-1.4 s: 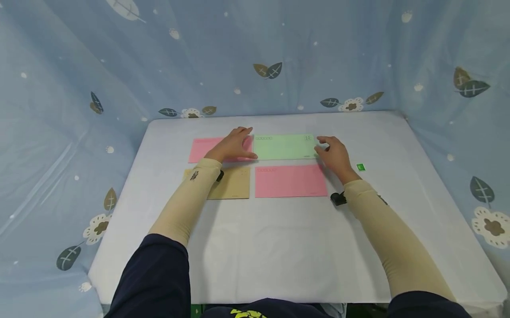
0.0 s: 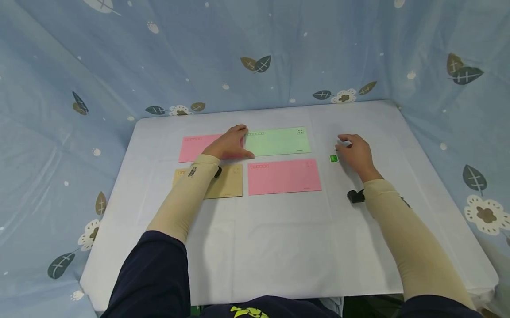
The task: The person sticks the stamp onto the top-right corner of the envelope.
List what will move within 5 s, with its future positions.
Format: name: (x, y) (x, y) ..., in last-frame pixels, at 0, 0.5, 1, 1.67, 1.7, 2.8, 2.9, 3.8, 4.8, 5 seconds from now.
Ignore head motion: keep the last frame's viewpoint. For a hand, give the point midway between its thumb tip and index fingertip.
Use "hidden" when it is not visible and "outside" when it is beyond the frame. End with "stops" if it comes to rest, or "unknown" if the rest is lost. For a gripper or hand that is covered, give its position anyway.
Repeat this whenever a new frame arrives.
green postage stamp: hidden (339, 147) (338, 147) (337, 147) (337, 147) (327, 141) (326, 140) (314, 136) (303, 132) (302, 133)
right hand: (339, 141) (340, 146) (339, 147) (339, 145) (339, 144) (329, 138) (328, 137) (315, 132) (305, 129) (303, 129)

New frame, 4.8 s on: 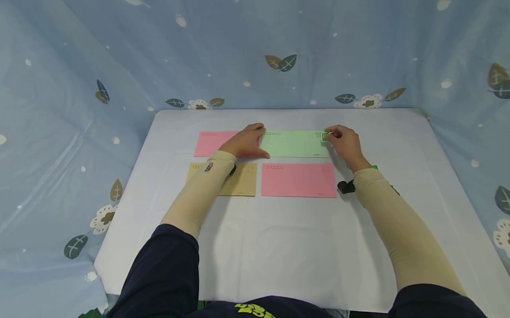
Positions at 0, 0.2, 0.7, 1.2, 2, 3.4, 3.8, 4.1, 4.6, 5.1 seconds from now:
green postage stamp: (325, 136) (324, 136) (319, 135) (318, 132) (313, 134) stops
right hand: (326, 133) (324, 133) (320, 131) (319, 128) (314, 131) (317, 131) (315, 134) stops

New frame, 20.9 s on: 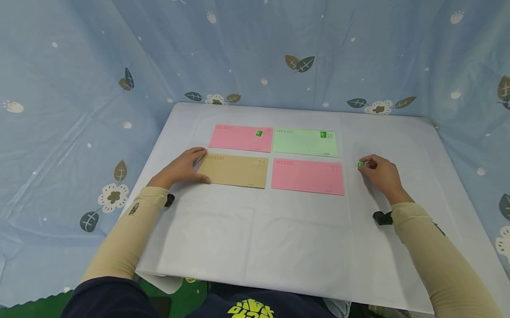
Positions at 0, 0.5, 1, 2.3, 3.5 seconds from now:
green postage stamp: (362, 164) (361, 164) (359, 162) (333, 160) (314, 158)
right hand: (361, 165) (362, 164) (361, 161) (334, 161) (313, 158)

